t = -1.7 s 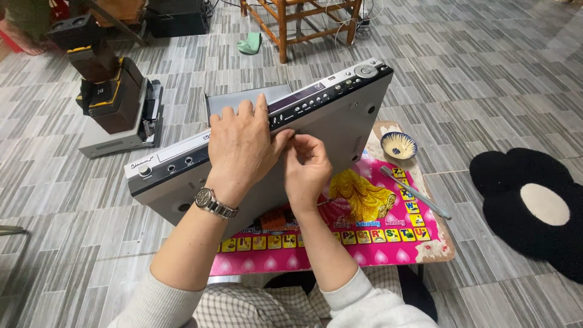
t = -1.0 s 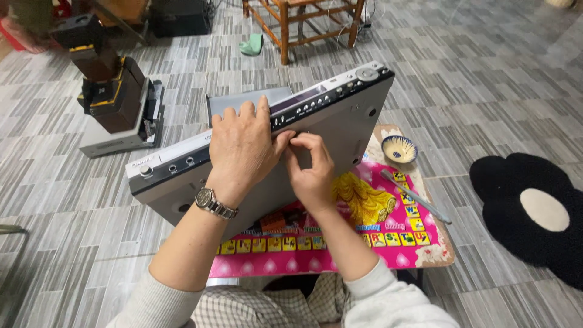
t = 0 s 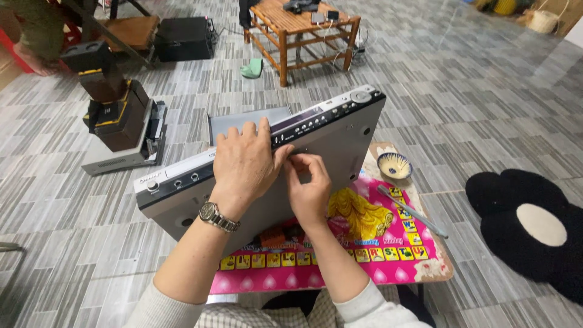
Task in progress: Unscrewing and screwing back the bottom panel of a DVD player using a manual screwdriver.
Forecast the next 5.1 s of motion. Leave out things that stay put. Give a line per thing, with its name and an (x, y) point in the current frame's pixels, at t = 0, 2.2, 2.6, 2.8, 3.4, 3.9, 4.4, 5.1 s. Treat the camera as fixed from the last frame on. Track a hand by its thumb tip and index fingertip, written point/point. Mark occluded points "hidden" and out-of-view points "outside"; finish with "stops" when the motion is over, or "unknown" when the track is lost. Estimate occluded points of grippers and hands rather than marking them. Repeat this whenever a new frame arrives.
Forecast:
left hand: (288, 149)/(261, 120) (292, 149)/(266, 120) (289, 146)/(261, 123) (289, 143)/(260, 123) (291, 146)/(259, 120) (292, 144)/(259, 121) (290, 144)/(259, 120) (282, 139)/(259, 120)

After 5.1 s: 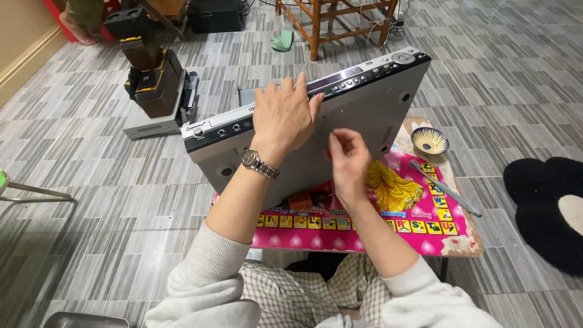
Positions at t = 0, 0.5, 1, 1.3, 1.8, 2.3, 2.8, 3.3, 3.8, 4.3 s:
right hand: (330, 138)/(333, 135) (327, 116)/(329, 124) (324, 118)/(328, 120) (324, 119)/(330, 118) (326, 119)/(329, 123) (326, 119)/(331, 119) (325, 120)/(328, 124) (327, 119)/(331, 118) (327, 120)/(333, 116) (326, 123)/(336, 112)

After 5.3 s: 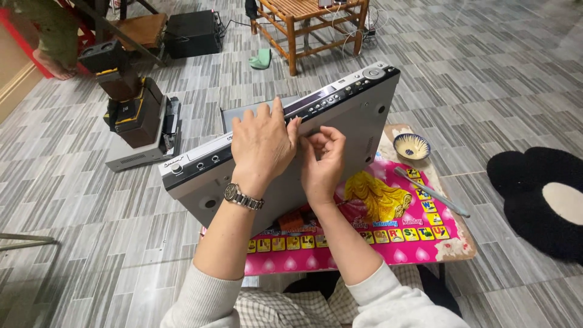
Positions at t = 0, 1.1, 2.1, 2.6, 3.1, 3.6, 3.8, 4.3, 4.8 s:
screwdriver with orange and black handle: (300, 218) (300, 218) (300, 218) (300, 218) (300, 218) (300, 218) (300, 218) (296, 222) (383, 202)
left hand: (297, 121)/(274, 103) (299, 122)/(276, 105) (297, 121)/(274, 105) (297, 121)/(273, 106) (298, 121)/(275, 107) (296, 115)/(273, 98) (294, 113)/(275, 96) (295, 113)/(289, 93) (341, 105)/(321, 70)
right hand: (303, 139)/(320, 130) (304, 143)/(318, 131) (303, 147)/(321, 132) (304, 148)/(325, 131) (311, 151)/(329, 135) (419, 151)/(416, 142) (418, 153)/(408, 144) (301, 239)/(297, 214) (378, 208)/(386, 187)

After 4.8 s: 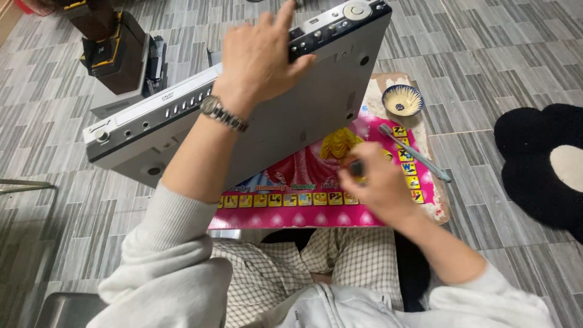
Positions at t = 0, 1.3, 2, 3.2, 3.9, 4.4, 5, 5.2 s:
silver DVD player: (251, 108) (247, 107) (247, 107) (243, 110) (245, 112) (245, 113) (244, 114) (239, 113)
screwdriver with orange and black handle: (355, 168) (392, 108) (393, 108) (388, 111) (390, 113) (389, 117) (384, 127) (383, 124)
left hand: (312, 52)/(285, 3) (321, 61)/outside (323, 64)/outside (323, 63)/(336, 1) (332, 50)/(331, 14) (337, 50)/(337, 7) (339, 55)/(340, 6) (337, 55)/(339, 9)
right hand: (346, 175)/(355, 154) (399, 134)/(413, 123) (399, 134)/(414, 123) (404, 132)/(398, 106) (423, 125)/(410, 118) (400, 137)/(400, 120) (425, 122)/(387, 123) (405, 130)/(392, 126)

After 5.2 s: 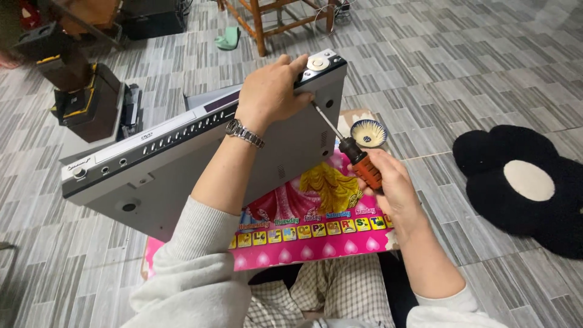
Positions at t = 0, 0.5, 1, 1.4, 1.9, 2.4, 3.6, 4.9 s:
silver DVD player: (219, 151) (218, 153) (219, 151) (218, 152) (227, 150) (229, 146) stops
screwdriver with orange and black handle: (353, 152) (350, 154) (354, 151) (355, 149) (354, 150) (351, 153) (321, 208) (322, 211)
left hand: (305, 96)/(303, 58) (306, 95)/(303, 56) (306, 95)/(304, 55) (303, 94)/(302, 60) (309, 74)/(302, 54) (312, 88)/(304, 53) (318, 86)/(307, 56) (319, 86)/(309, 57)
right hand: (371, 156)/(360, 154) (368, 157)/(358, 155) (377, 162)/(366, 150) (378, 157)/(363, 153) (371, 164)/(374, 149) (351, 175)/(358, 153) (331, 215)/(333, 186) (316, 102)/(317, 104)

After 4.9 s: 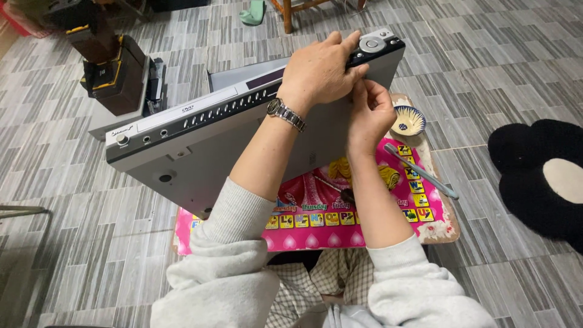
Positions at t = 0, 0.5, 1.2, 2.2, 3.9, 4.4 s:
silver DVD player: (264, 126) (265, 126) (262, 129) (260, 128) (263, 141) (271, 131)
left hand: (362, 67)/(353, 34) (364, 61)/(355, 33) (364, 60)/(355, 32) (366, 60)/(360, 31) (195, 159)/(176, 126) (206, 149)/(187, 117)
right hand: (358, 84)/(357, 87) (357, 87)/(375, 83) (356, 93)/(372, 80) (411, 125)/(412, 110) unknown

